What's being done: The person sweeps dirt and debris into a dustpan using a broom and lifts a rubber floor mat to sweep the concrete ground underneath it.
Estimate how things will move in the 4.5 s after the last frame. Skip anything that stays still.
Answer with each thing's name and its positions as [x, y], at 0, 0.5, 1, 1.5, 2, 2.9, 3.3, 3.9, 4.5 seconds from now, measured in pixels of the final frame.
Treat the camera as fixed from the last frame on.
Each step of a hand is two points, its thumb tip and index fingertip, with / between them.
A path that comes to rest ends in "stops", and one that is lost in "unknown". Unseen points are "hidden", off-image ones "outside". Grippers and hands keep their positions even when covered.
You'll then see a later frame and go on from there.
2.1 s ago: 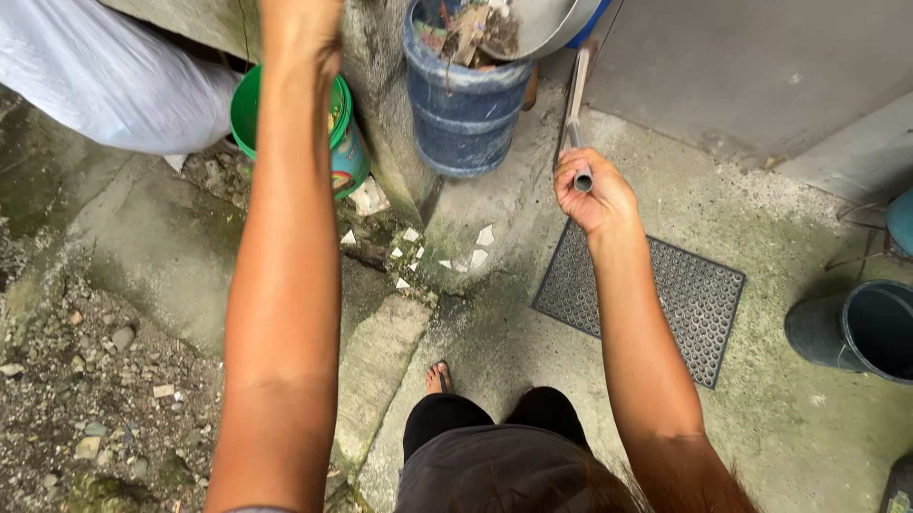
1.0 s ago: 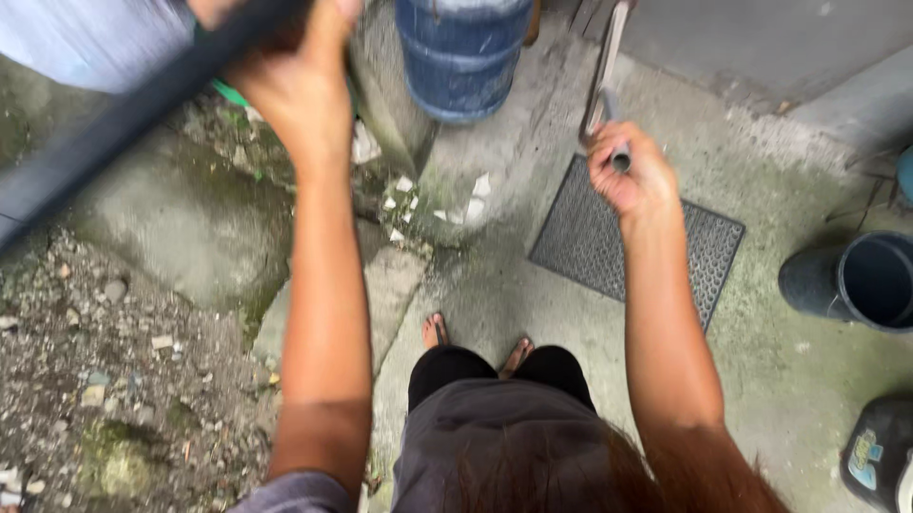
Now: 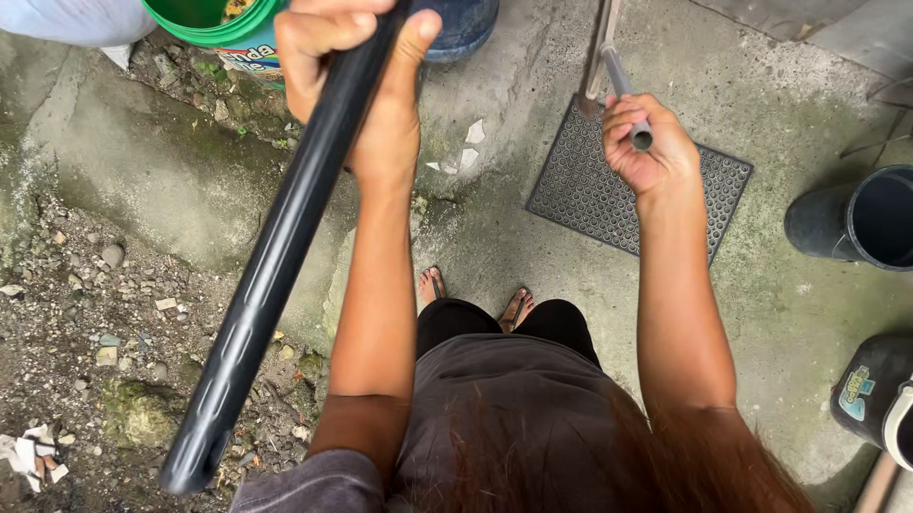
gray dustpan with long black handle: [349, 86] [538, 114] [511, 241] [434, 291] [420, 301] [412, 332] [375, 341] [295, 305] [309, 298]
pink broom with gray handle: [609, 51] [630, 131] [590, 222] [498, 201] [459, 268] [481, 243] [405, 281] [338, 227] [368, 235]
left hand: [442, 16]/[366, 34] [472, 233]/[450, 261] [489, 287]/[484, 296] [442, 326]/[440, 322] [417, 359]/[414, 354] [410, 403]/[418, 398] [403, 405]/[405, 400] [325, 348]/[327, 347] [328, 348]/[331, 347]
right hand: [627, 96]/[616, 100] [666, 173]/[653, 174] [625, 278]/[615, 286] [554, 256]/[556, 261] [547, 307]/[537, 290] [519, 317]/[523, 303] [484, 347]/[482, 329] [413, 242]/[406, 233] [416, 266]/[415, 255]

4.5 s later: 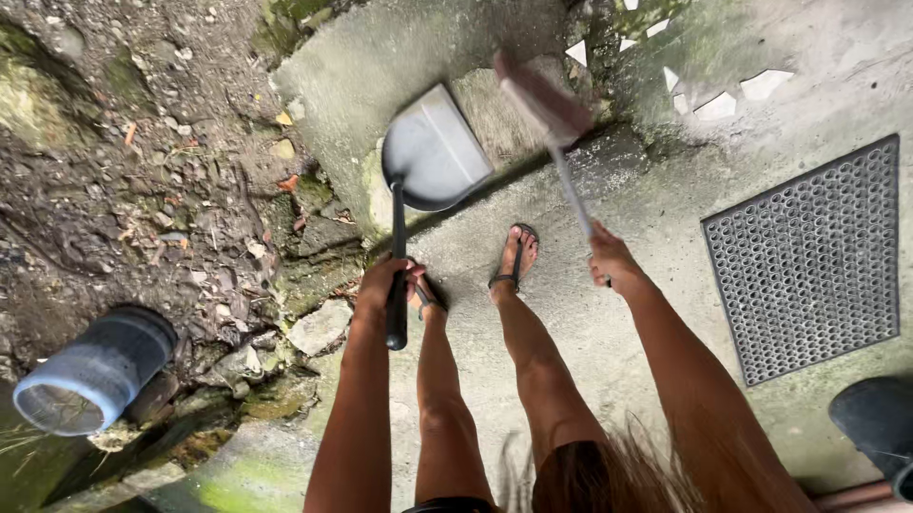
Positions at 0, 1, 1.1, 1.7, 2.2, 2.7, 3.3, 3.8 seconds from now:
gray dustpan with long black handle: [414, 171] [392, 182] [390, 179] [392, 186] [382, 190] [379, 192] [354, 205] [316, 213]
pink broom with gray handle: [551, 137] [549, 130] [569, 109] [541, 132] [497, 144] [463, 175] [424, 191] [436, 183]
left hand: [404, 262]/[406, 259] [387, 258]/[389, 249] [385, 257]/[387, 247] [378, 262]/[381, 257] [361, 265]/[363, 263] [370, 259]/[371, 260] [343, 272]/[346, 272] [307, 291]/[314, 283]
right hand: [592, 243]/[592, 218] [601, 235]/[596, 216] [601, 222]/[601, 216] [592, 220]/[584, 206] [556, 239]/[549, 229] [507, 261]/[502, 255] [464, 288]/[462, 271] [445, 289]/[448, 275]

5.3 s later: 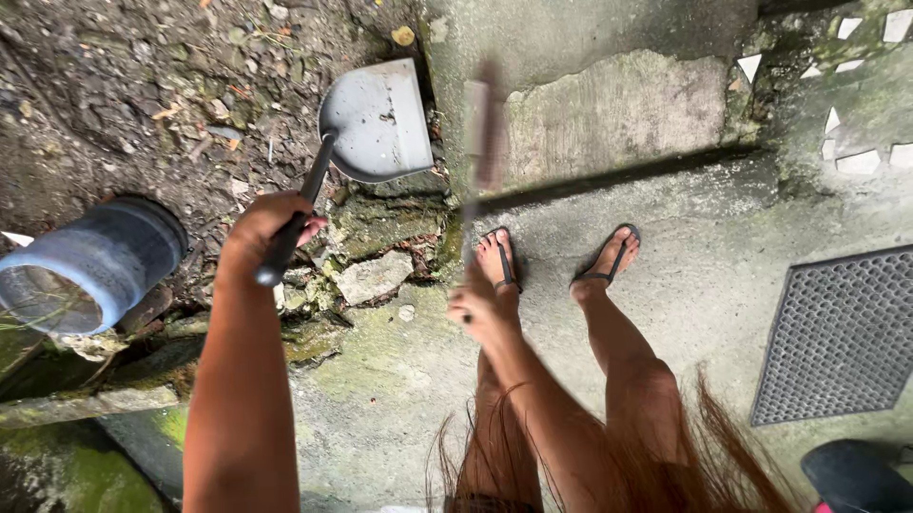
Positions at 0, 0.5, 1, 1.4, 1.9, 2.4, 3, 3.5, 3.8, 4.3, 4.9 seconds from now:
gray dustpan with long black handle: [349, 131] [358, 141] [358, 144] [364, 155] [384, 159] [435, 201] [636, 341] [621, 371] [570, 386] [519, 408] [465, 423]
pink broom with gray handle: [478, 160] [520, 122] [680, 45] [457, 142] [533, 163] [632, 221] [817, 347] [743, 390] [693, 363] [662, 306] [565, 326]
left hand: [310, 209]/[316, 204] [303, 210]/[309, 208] [303, 229]/[313, 221] [313, 239]/[320, 236] [328, 251]/[332, 252] [323, 331]/[335, 308] [542, 412]/[538, 405] [554, 435]/[553, 432] [524, 450]/[525, 451] [471, 484]/[474, 480] [435, 502]/[436, 496]
right hand: [494, 265]/[471, 256] [510, 250]/[511, 240] [641, 185]/[658, 160] [533, 272]/[525, 266] [520, 268]/[521, 255] [616, 380]/[621, 352] [747, 420]/[750, 405] [718, 493]/[716, 468] [655, 454]/[667, 432] [639, 419]/[650, 395] [583, 424]/[586, 402]

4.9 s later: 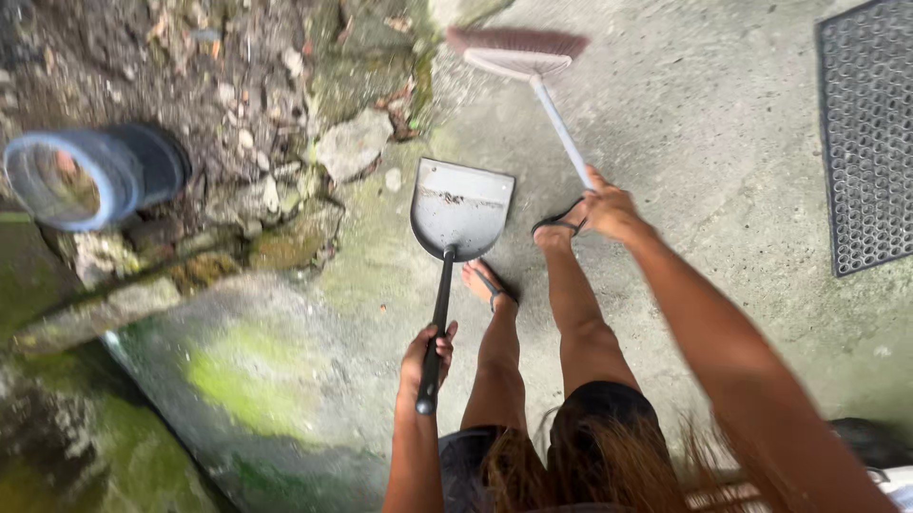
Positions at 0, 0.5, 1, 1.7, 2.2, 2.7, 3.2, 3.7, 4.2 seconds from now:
gray dustpan with long black handle: [454, 237] [423, 257] [397, 292] [383, 319] [393, 340] [419, 362] [403, 393] [377, 419] [373, 434]
pink broom with gray handle: [535, 80] [460, 141] [420, 240] [383, 231] [429, 301] [461, 318] [471, 284] [399, 324] [391, 409]
left hand: [433, 329]/[436, 328] [418, 354]/[421, 349] [397, 380]/[404, 375] [393, 411]/[403, 400] [403, 422]/[411, 414] [418, 424]/[425, 423] [402, 474]/[404, 466] [380, 497]/[387, 488] [376, 498]/[385, 493]
right hand: [587, 207]/[587, 183] [551, 233]/[543, 208] [512, 271]/[501, 249] [485, 289]/[475, 267] [539, 359]/[532, 335] [527, 387]/[523, 367] [521, 362]/[519, 341] [495, 397]/[488, 373] [487, 457]/[475, 431]

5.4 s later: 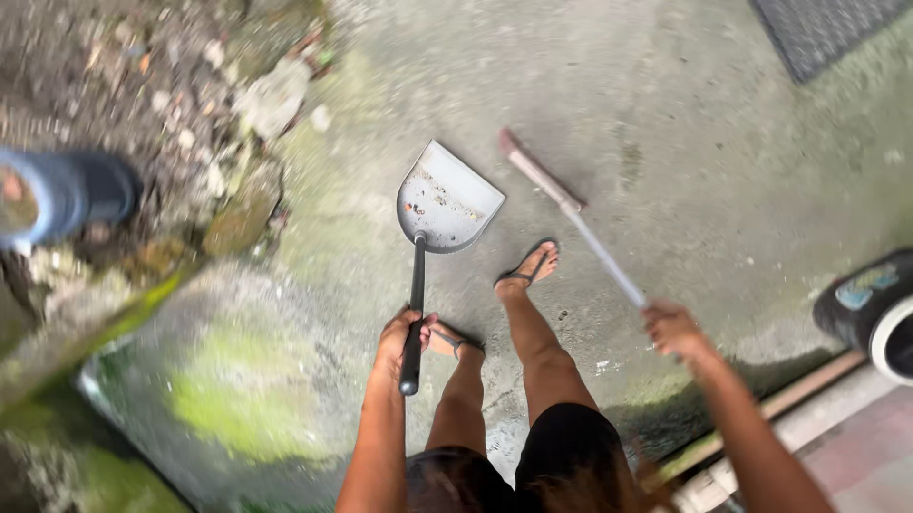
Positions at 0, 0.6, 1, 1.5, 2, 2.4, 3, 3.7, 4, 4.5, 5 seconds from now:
gray dustpan with long black handle: [429, 225] [542, 153] [559, 167] [575, 169] [572, 195] [651, 221] [780, 245] [782, 254] [814, 261] [800, 269] [777, 272]
pink broom with gray handle: [566, 207] [599, 162] [709, 169] [742, 219] [643, 255] [784, 287] outside outside [878, 328] [786, 320] [741, 315]
left hand: [416, 314]/[418, 312] [508, 211]/[509, 218] [511, 228]/[510, 235] [502, 225]/[502, 224] [496, 223]/[494, 228] [576, 246]/[574, 254] [732, 287]/[712, 278] [732, 271]/[721, 268] [762, 265]/[752, 267] [765, 250]/[757, 249] [764, 236]/[756, 234]
right hand: [648, 318]/[639, 301] [654, 268]/[646, 258] [673, 262]/[682, 247] [689, 313]/[695, 303] [599, 365]/[601, 352] [715, 394]/[722, 383] [853, 325]/[857, 316] [862, 372]/[856, 361] [823, 417]/[815, 407] [705, 384]/[704, 378] [687, 327]/[677, 325]

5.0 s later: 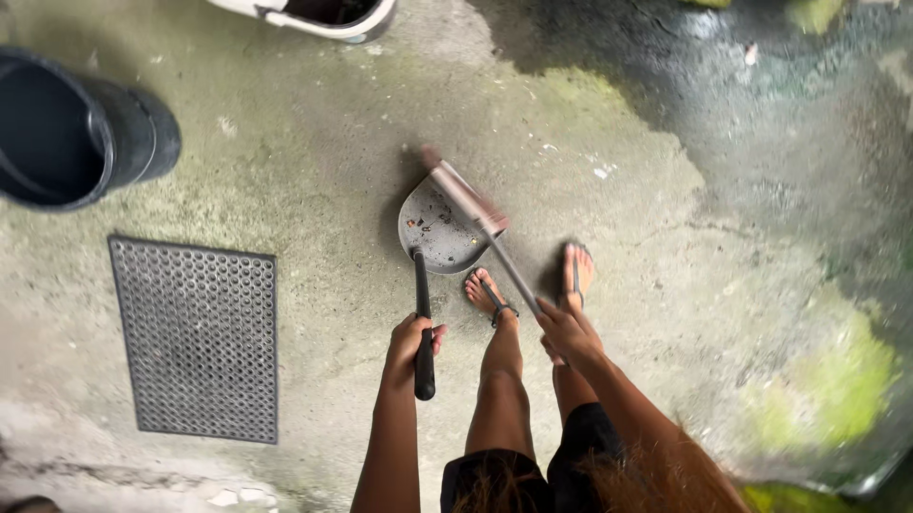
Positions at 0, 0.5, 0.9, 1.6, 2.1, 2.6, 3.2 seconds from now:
gray dustpan with long black handle: [428, 245] [454, 231] [491, 223] [573, 230] [661, 286] [775, 328] [842, 349]
pink broom with gray handle: [482, 225] [622, 223] [616, 269] [667, 343] [713, 411] [774, 483] [804, 420]
left hand: [427, 321]/[428, 319] [425, 321]/[427, 316] [441, 311]/[442, 303] [513, 283]/[496, 264] [609, 316]/[600, 311] [730, 342]/[722, 338] [811, 351]/[804, 343]
right hand: [543, 310]/[540, 292] [605, 291]/[607, 278] [617, 406]/[612, 388] [628, 445]/[617, 443] [680, 427]/[680, 432] [727, 499]/[726, 494] [751, 496]/[747, 481]

